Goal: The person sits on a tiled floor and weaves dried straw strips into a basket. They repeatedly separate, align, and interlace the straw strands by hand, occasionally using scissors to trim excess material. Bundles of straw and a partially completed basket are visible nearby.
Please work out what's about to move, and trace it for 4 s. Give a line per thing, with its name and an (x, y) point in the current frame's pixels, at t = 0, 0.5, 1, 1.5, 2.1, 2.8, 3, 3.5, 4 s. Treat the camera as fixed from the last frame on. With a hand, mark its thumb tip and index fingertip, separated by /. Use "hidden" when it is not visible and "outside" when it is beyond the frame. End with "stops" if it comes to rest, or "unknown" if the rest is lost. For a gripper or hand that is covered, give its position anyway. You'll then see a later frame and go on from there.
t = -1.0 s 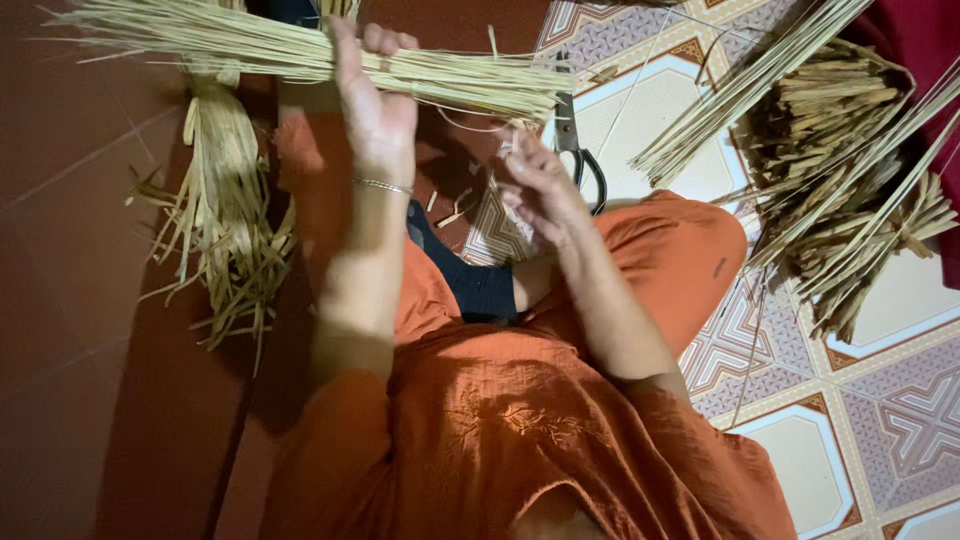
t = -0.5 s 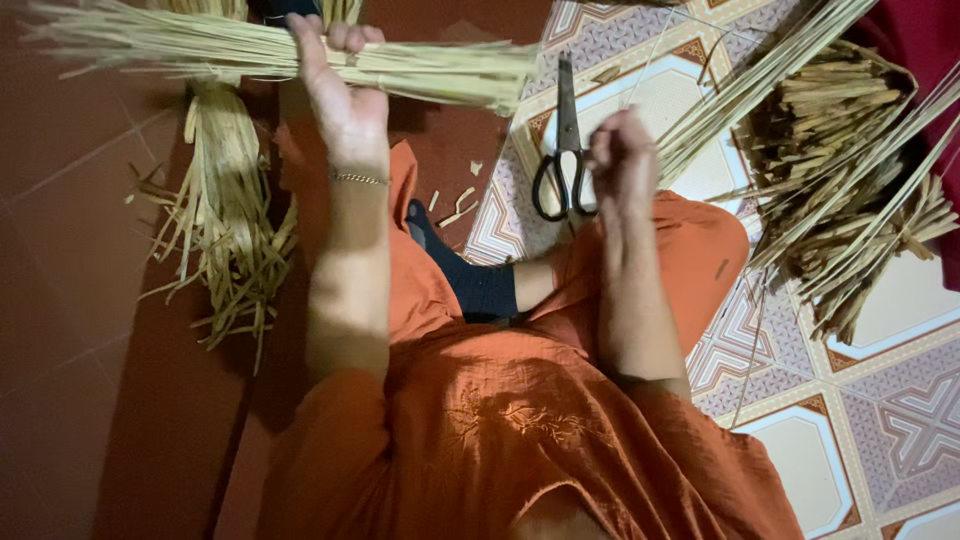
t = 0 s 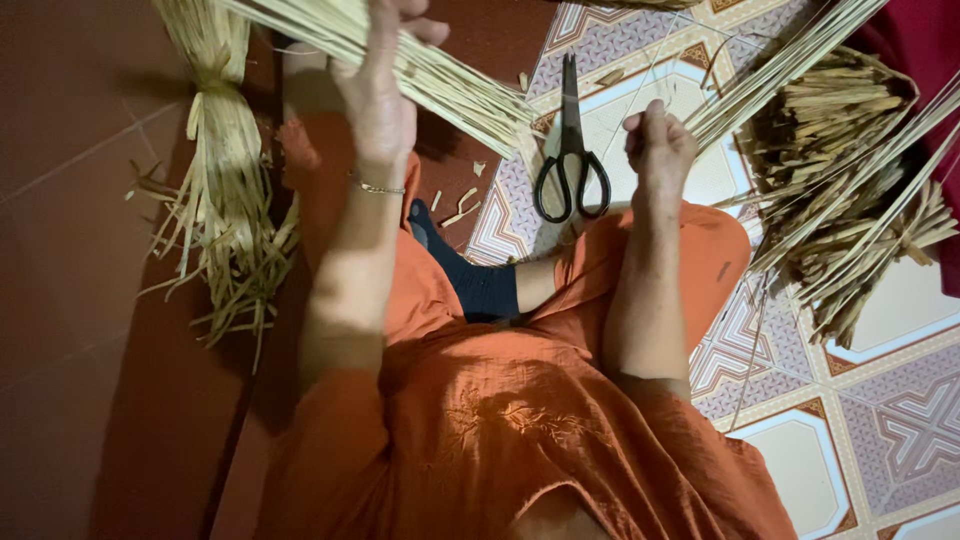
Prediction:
long bundle of thin pale straw strips: (357, 39) (469, 6) (643, 6) outside (523, 27) (497, 16) (511, 28) (462, 5) (447, 21)
left hand: (384, 16)/outside (531, 64)/(523, 32) (562, 110)/(553, 67) (548, 104)/(541, 79) (536, 92)/(532, 93) (533, 12)/(543, 6) (561, 62)/(560, 39) (502, 1)/(524, 32) outside
right hand: (659, 102)/(631, 128) (645, 102)/(714, 60) (512, 97)/outside (482, 72)/outside (472, 68)/(490, 16) (484, 155)/(540, 45) (479, 150)/(526, 66) (475, 157)/(520, 70) (499, 160)/(504, 133)

